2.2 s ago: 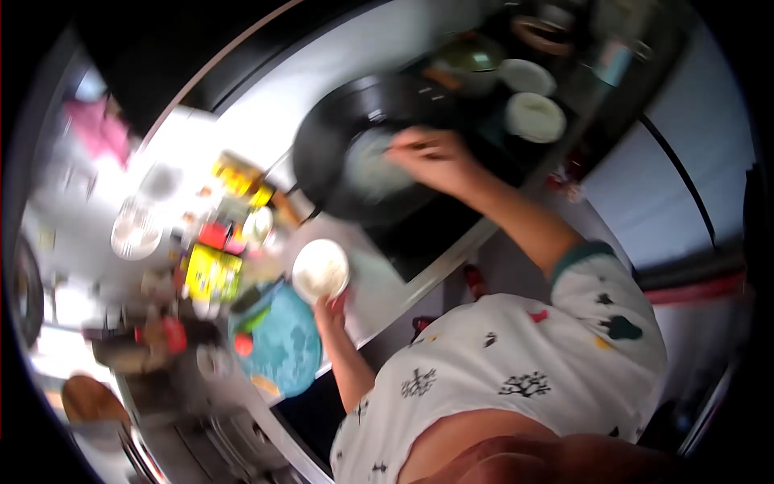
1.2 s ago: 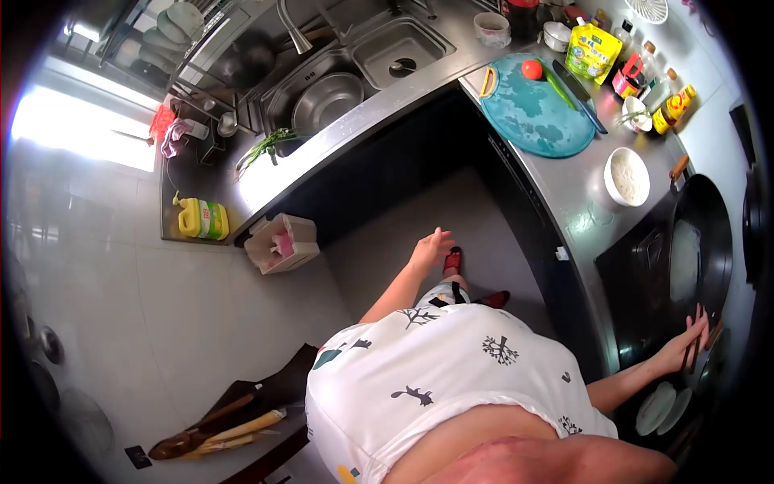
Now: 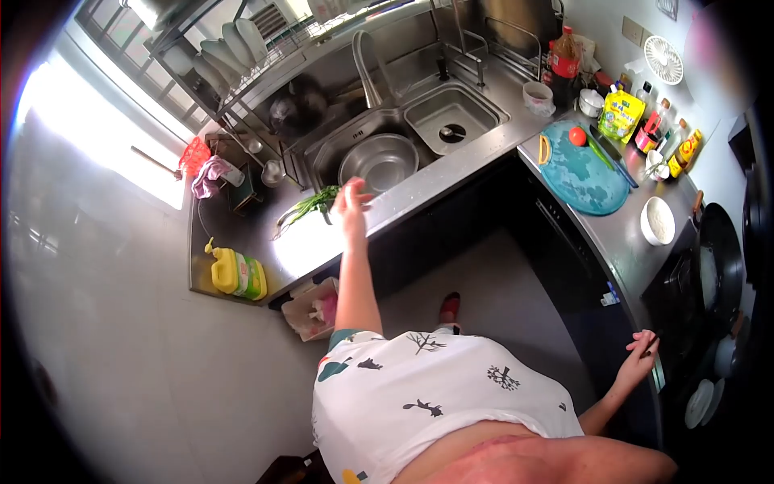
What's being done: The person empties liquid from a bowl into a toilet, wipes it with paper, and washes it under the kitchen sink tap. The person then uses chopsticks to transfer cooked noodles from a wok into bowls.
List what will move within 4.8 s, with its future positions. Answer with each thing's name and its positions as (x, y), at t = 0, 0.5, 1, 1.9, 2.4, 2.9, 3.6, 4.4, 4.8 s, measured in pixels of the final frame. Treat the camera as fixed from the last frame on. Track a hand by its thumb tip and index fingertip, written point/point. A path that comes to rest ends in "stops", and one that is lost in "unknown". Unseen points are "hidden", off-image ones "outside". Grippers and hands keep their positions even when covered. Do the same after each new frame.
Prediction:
pair of dark chopsticks: (649, 345) (581, 233) (601, 241) (521, 162) (645, 333) hidden hidden (712, 266) (734, 264)
wide white bowl with floral pattern: (213, 73) (213, 73) (215, 55) (347, 66) (628, 285) (656, 215) (684, 197) (697, 206) (720, 215)
batch of white noodles: (708, 276) (708, 276) (708, 276) (708, 276) (708, 276) (708, 276) (708, 276) (703, 260) (716, 260)
left hand: (351, 185)/(360, 180) (249, 72)/(245, 70) (226, 52)/(218, 54) (325, 104)/(326, 96) (612, 242)/(616, 222) (651, 202)/(646, 193) (683, 181)/(678, 174) (699, 196)/(695, 182) (721, 204)/(717, 192)
right hand: (648, 332)/(642, 332) (576, 224)/(572, 229) (595, 234)/(592, 241) (507, 161)/(502, 167) (655, 305)/(654, 293) unknown

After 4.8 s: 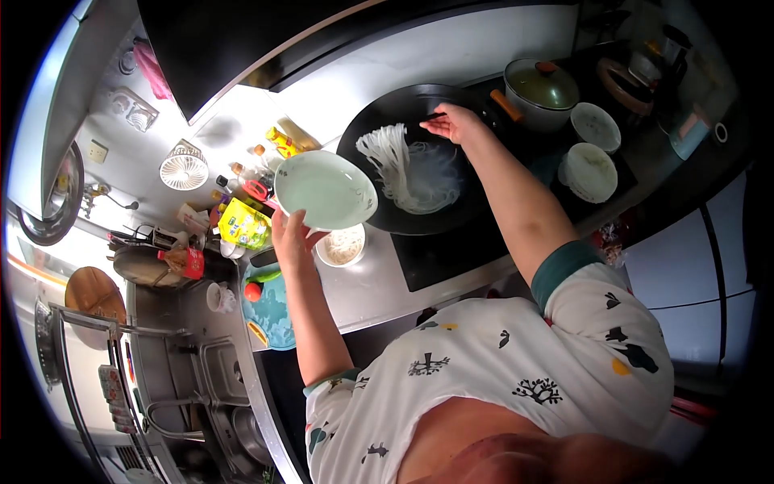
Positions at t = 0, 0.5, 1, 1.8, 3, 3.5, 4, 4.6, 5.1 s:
pair of dark chopsticks: (421, 119) (415, 44) (475, 58) (413, 141) (483, 68) (420, 155) (416, 106) (412, 40) (469, 99)
wide white bowl with floral pattern: (325, 191) (390, 153) (371, 144) (314, 190) (376, 147) (353, 169) (353, 201) (401, 159) (368, 168)
batch of white noodles: (402, 166) (378, 108) (376, 146) (319, 191) (382, 148) (358, 173) (358, 204) (406, 158) (373, 168)
left hand: (301, 209)/(295, 196) (370, 169)/(371, 157) (354, 178)/(340, 159) (297, 224)/(284, 206) (357, 182)/(344, 159) (326, 203)/(316, 183) (329, 234)/(318, 208) (379, 189)/(371, 171) (346, 202)/(335, 176)
right hand: (434, 106)/(431, 113) (431, 21)/(424, 32) (467, 53)/(467, 55) (429, 125)/(425, 131) (473, 64)/(474, 66) (425, 140)/(425, 146) (433, 88)/(431, 95) (435, 15)/(429, 22) (461, 105)/(461, 105)

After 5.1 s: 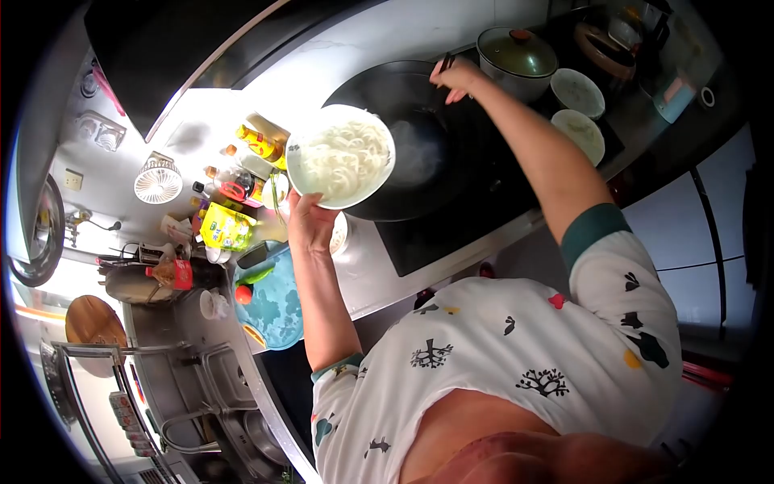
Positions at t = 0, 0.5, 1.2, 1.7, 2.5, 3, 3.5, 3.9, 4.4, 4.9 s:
pair of dark chopsticks: (441, 73) (388, 126) (363, 19) (449, 20) (434, 42) (392, 142) (386, 123) (358, 110) (349, 148) (395, 137)
wide white bowl with floral pattern: (340, 156) (314, 186) (351, 162) (366, 140) (349, 149) (312, 225) (341, 274) (354, 261) (352, 263) (347, 267)
batch of white noodles: (345, 156) (320, 187) (354, 161) (370, 139) (355, 149) (319, 229) (344, 274) (356, 261) (353, 263) (350, 267)
left hand: (320, 196)/(306, 169) (297, 227)/(283, 203) (332, 197)/(317, 170) (343, 176)/(332, 155) (329, 186)/(316, 163) (298, 269)/(285, 240) (337, 311)/(321, 285) (350, 297)/(336, 277) (347, 299)/(331, 279) (346, 303)/(329, 284)
right hand: (433, 80)/(434, 80) (401, 109)/(399, 115) outside (452, 7)/(448, 11) (439, 24)/(431, 28) (397, 118)/(399, 123) (391, 96)/(390, 105) (369, 74)/(366, 86) (348, 111)/(348, 120) (395, 113)/(397, 118)

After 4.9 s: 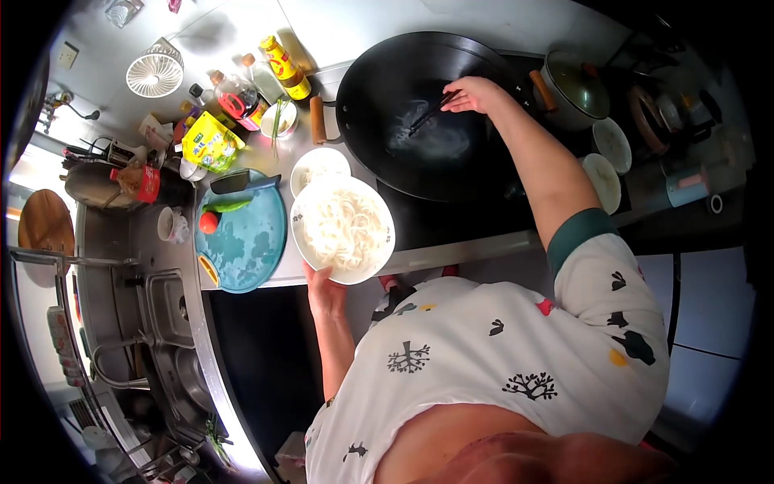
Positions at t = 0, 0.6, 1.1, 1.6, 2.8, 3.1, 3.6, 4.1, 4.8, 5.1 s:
pair of dark chopsticks: (435, 110) (419, 77) (382, 115) (452, 117) (440, 66) (464, 89) (426, 89) (412, 92) (430, 107) (413, 86)
wide white bowl with floral pattern: (342, 229) (348, 221) stops
batch of white noodles: (346, 230) (350, 222) stops
left hand: (332, 269)/(315, 241) (334, 261)/(320, 233) stops
right hand: (446, 86)/(445, 92) (436, 51)/(430, 60) (388, 75)/(382, 81) (464, 93)/(464, 99) (444, 47)/(441, 52) (474, 75)/(472, 78) (444, 65)/(440, 73) (427, 56)/(422, 64) (444, 80)/(440, 88) (432, 50)/(426, 62)

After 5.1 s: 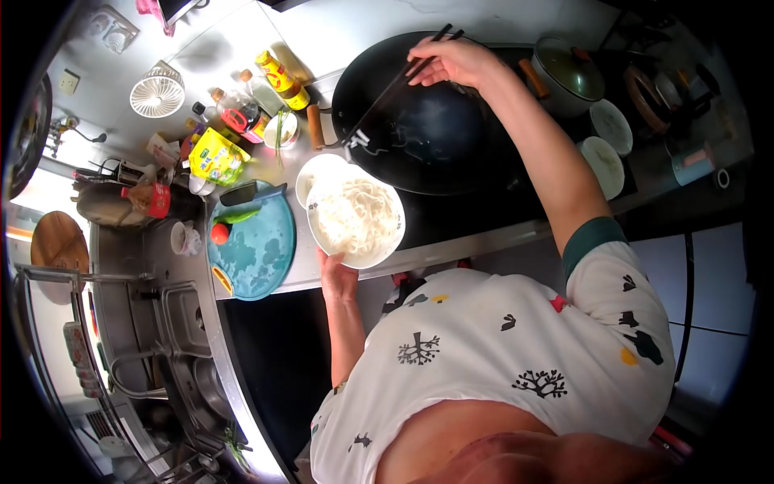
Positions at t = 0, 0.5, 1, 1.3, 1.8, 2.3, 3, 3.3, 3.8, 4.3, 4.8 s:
pair of dark chopsticks: (400, 85) (480, 65) (423, 87) (392, 87) (485, 73) (418, 91) (441, 87) (423, 86) (436, 116) (402, 110) (430, 95)
right hand: (414, 48)/(411, 60) (483, 46)/(484, 47) (437, 64)/(434, 71) (399, 53)/(398, 65) (477, 67)/(478, 68) (429, 61)/(426, 70) (444, 70)/(446, 73) (436, 57)/(435, 65) (447, 87)/(447, 92) (406, 77)/(402, 84) (433, 75)/(434, 80)

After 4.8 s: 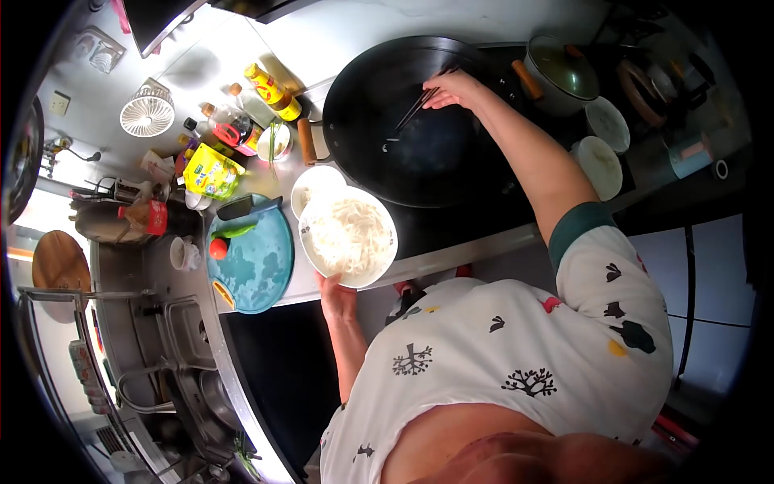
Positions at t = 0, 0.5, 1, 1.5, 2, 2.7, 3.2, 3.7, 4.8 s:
pair of dark chopsticks: (422, 103) (396, 121) (422, 119) (384, 129) (419, 118) (351, 216) (351, 235) (306, 189) (320, 183)
wide white bowl with floral pattern: (348, 236) (351, 235) (349, 237) (352, 234) (351, 238) (345, 261) (328, 258) (327, 249) (324, 236)
batch of white noodles: (351, 236) (353, 235) (352, 238) (354, 235) (353, 239) (346, 262) (330, 258) (328, 250) (328, 237)
left hand: (340, 275)/(323, 249) (341, 273)/(326, 248) (341, 277)/(324, 250) (342, 274)/(326, 247) (342, 277)/(327, 251) (344, 292)/(326, 273) (328, 287)/(313, 274) (310, 267)/(302, 259) (310, 129)/(311, 144)
right hand: (424, 83)/(425, 87) (396, 89)/(394, 96) (429, 92)/(430, 96) (384, 96)/(380, 100) (427, 91)/(427, 95) (364, 219)/(355, 220) (375, 234)/(367, 230) (321, 217)/(311, 205) (504, 77)/(507, 77)

